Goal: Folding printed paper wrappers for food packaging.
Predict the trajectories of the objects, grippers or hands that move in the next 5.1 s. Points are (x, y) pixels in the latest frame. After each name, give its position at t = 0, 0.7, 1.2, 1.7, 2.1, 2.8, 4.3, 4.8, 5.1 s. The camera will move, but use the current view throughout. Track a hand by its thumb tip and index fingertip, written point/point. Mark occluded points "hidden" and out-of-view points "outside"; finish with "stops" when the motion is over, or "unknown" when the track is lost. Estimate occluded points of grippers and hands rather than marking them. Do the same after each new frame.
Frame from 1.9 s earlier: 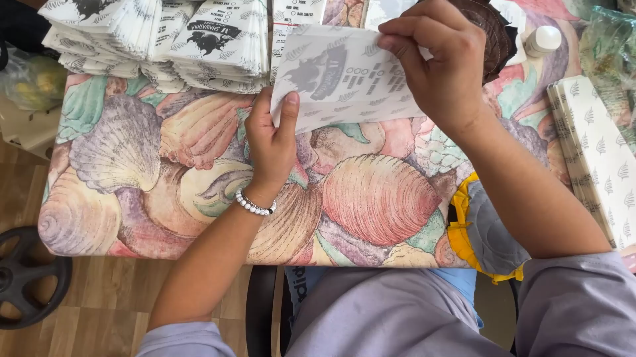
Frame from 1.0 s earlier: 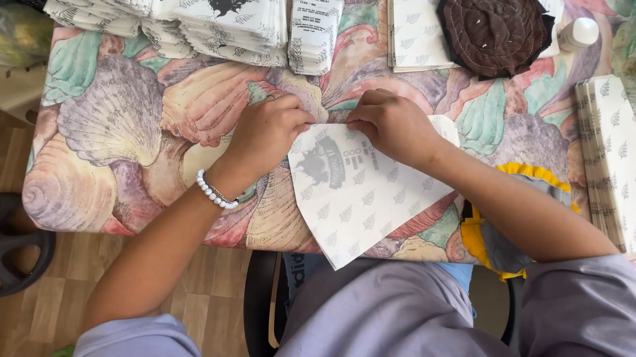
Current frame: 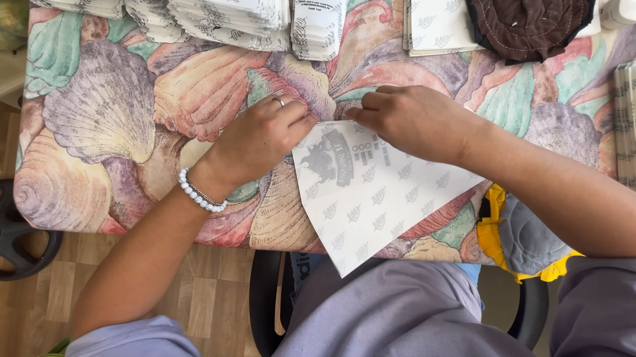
white printed paper wrapper: (373, 188) (372, 189) (387, 188) (386, 184) (382, 184) (379, 183) (386, 188) (373, 187) (375, 185)
left hand: (306, 125)/(310, 121) (308, 129)/(305, 136) (313, 149)/(331, 124) (327, 158)/(328, 127) (323, 163)/(333, 123) (323, 162)/(342, 122) (364, 158)/(370, 122) (356, 159)/(359, 125) (344, 164)/(348, 123)
right hand: (372, 120)/(364, 121) (367, 129)/(344, 128) (363, 128)/(336, 120) (440, 107)/(398, 106) (462, 125)/(415, 112) (447, 124)/(387, 121) (429, 123)/(407, 125) (410, 135)/(397, 126) (407, 136)/(398, 129)

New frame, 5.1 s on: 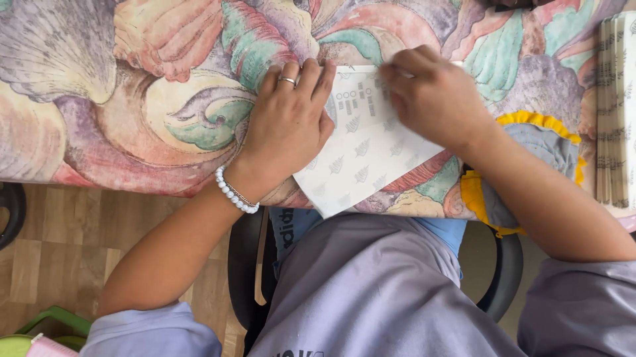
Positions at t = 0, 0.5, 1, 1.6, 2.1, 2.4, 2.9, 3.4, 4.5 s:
white printed paper wrapper: (358, 134) (359, 131) (366, 129) (376, 107) outside (451, 70) (403, 96) (404, 76) (424, 95)
left hand: (325, 110)/(330, 62) (334, 117)/(332, 66) (336, 117)/(340, 63) (392, 61)/(390, 52) (344, 2)/outside (243, 87)/outside (309, 67)/(318, 55) (303, 66)/(313, 64) (322, 138)/(334, 133)
right hand: (392, 81)/(383, 74) (417, 75)/(404, 67) (447, 74)/(429, 70) (527, 20)/outside (453, 22)/outside (517, 38)/outside (403, 47)/(376, 29) (362, 150)/(346, 134) (394, 133)/(376, 126)

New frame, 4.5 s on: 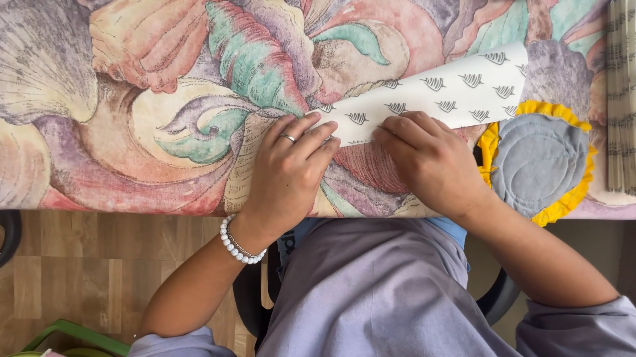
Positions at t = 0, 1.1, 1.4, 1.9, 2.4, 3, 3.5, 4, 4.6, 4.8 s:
white printed paper wrapper: (427, 97) (425, 102) (425, 102) (425, 103) (430, 99) (448, 87) (420, 96) stops
left hand: (322, 148)/(335, 142) (323, 146)/(335, 144) (326, 145)/(331, 150) (326, 142)/(331, 139) (324, 149)/(331, 151) (336, 143)/(329, 153) (327, 152)/(377, 128) (345, 137)/(381, 118) (356, 137)/(385, 104) (356, 135)/(386, 102)
right hand: (397, 138)/(377, 131) (444, 130)/(426, 131) (447, 129)/(430, 127) (457, 126)/(444, 125) (397, 130)/(394, 130) (362, 100)/(369, 101) (528, 47)/(523, 55) (479, 123)/(465, 120) (480, 120)/(469, 116) (469, 124)/(473, 122)

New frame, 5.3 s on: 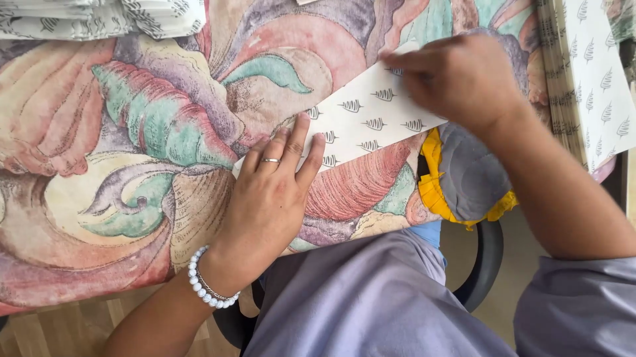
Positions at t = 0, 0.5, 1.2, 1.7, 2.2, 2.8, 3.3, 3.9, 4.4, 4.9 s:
white printed paper wrapper: (358, 117) (362, 117) (358, 150) outside (623, 67) (626, 82) stops
left hand: (296, 175)/(320, 136) (297, 169)/(319, 143) (325, 166)/(317, 159) (632, 53)/(568, 88) outside outside outside outside outside outside
right hand: (410, 66)/(387, 59) (416, 77)/(401, 58) (370, 138)/(397, 143) outside outside outside outside outside outside outside

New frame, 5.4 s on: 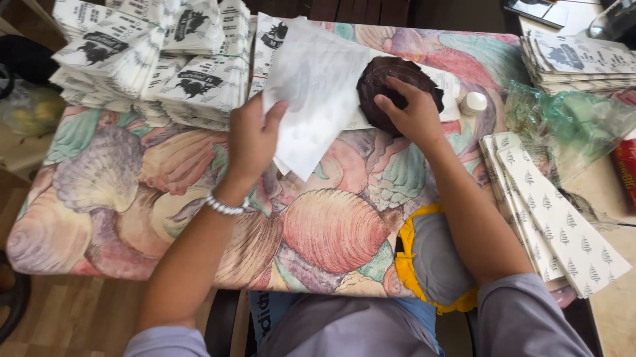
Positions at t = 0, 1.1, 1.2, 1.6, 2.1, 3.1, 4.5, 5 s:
white printed paper wrapper: (316, 94) (303, 151) (302, 154) (304, 156) (317, 175) (318, 152) (298, 185) (322, 229)
left hand: (287, 104)/(280, 108) (238, 158)/(240, 147) (249, 169)/(243, 161) (246, 171)/(245, 158) (257, 181)/(260, 159) (254, 177)/(252, 172) (244, 195)/(254, 203) (281, 178)/(284, 169)
right hand: (377, 99)/(388, 79) (362, 147)/(376, 119) (363, 156)/(383, 111) (365, 155)/(382, 113) (370, 153)/(381, 116) (366, 157)/(373, 128) (305, 141)/(304, 142) (302, 178)/(299, 173)

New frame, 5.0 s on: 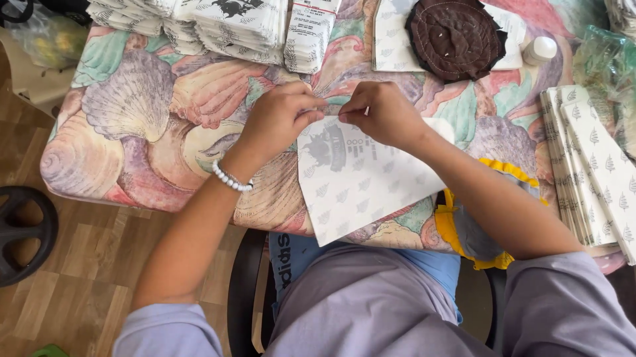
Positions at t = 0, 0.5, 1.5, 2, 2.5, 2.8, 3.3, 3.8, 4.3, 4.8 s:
white printed paper wrapper: (363, 174) (361, 178) (350, 129) (360, 101) (357, 100) (359, 98) (340, 106) (356, 168) (344, 176) (344, 173)
left hand: (324, 114)/(327, 105) (316, 122)/(316, 122) (314, 134)/(315, 115) (300, 103)/(301, 102) (309, 109)/(303, 98) (309, 109)/(303, 103) (307, 115)/(303, 117) (300, 178)/(304, 138) (285, 123)/(301, 119) (289, 118)/(293, 118)
right hand: (345, 117)/(342, 111) (342, 123)/(338, 120) (357, 81)/(347, 67) (419, 106)/(442, 53) (413, 104)/(429, 58) (425, 87)/(461, 28) (356, 65)/(353, 62) (346, 101)/(346, 107) (317, 116)/(317, 122) (316, 114)/(317, 119)

